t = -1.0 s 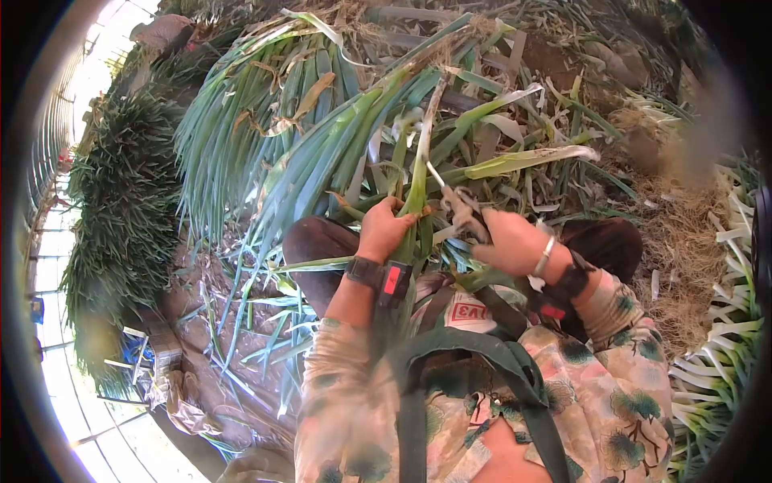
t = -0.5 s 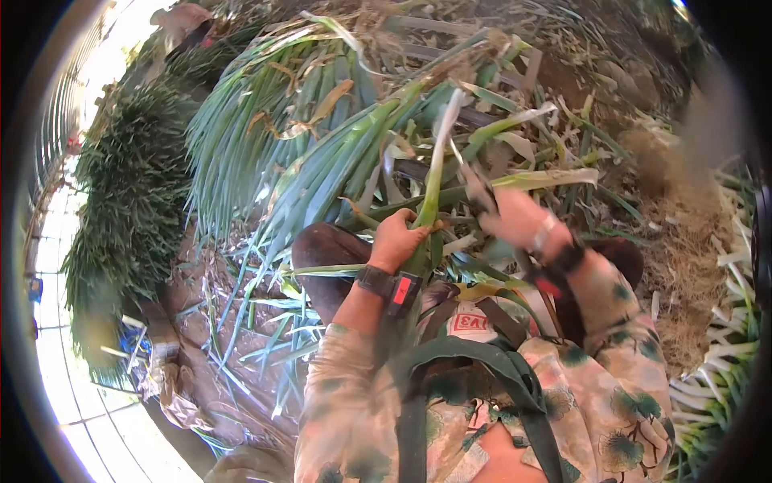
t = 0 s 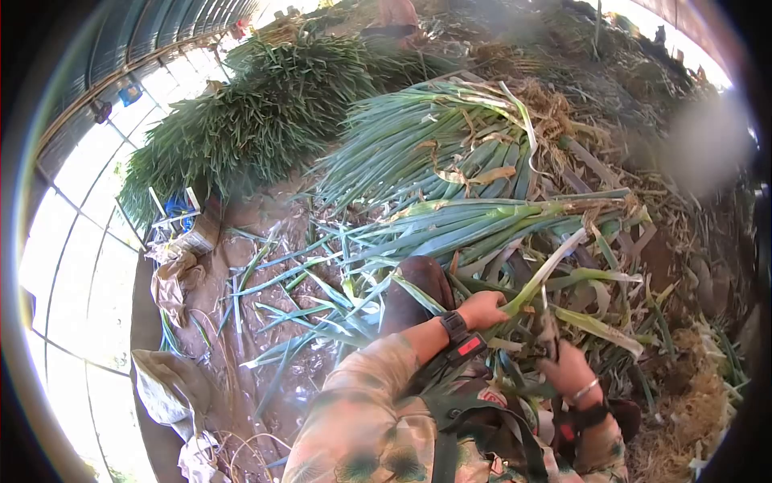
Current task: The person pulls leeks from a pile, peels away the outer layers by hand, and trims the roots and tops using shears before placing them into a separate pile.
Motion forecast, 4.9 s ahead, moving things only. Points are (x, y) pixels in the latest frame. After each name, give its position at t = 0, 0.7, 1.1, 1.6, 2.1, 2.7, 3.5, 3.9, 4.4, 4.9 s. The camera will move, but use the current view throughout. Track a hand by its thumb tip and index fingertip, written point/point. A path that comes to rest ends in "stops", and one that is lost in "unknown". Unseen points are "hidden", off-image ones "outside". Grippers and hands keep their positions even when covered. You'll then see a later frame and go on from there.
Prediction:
shears: (549, 328) (578, 312) (577, 311) (575, 313) (576, 319) (576, 321) (572, 319) stops
unpeeled leek with brown stem: (504, 217) (504, 217) (517, 218) (519, 237) (513, 174) (496, 265) (498, 278) (496, 280) (503, 272) (499, 279)
left hand: (509, 317)/(501, 307) (527, 221)/(522, 215) (525, 222)/(522, 209) (523, 244)/(526, 227) (533, 187)/(532, 173) (500, 287)/(497, 262) (498, 290)/(494, 272) (501, 273)/(490, 269) stops
right hand: (543, 360)/(554, 347) (566, 336)/(578, 328) (563, 335)/(578, 319) (562, 337)/(576, 320) (561, 339)/(577, 333) (560, 334)/(572, 331) (554, 332)/(566, 325) stops

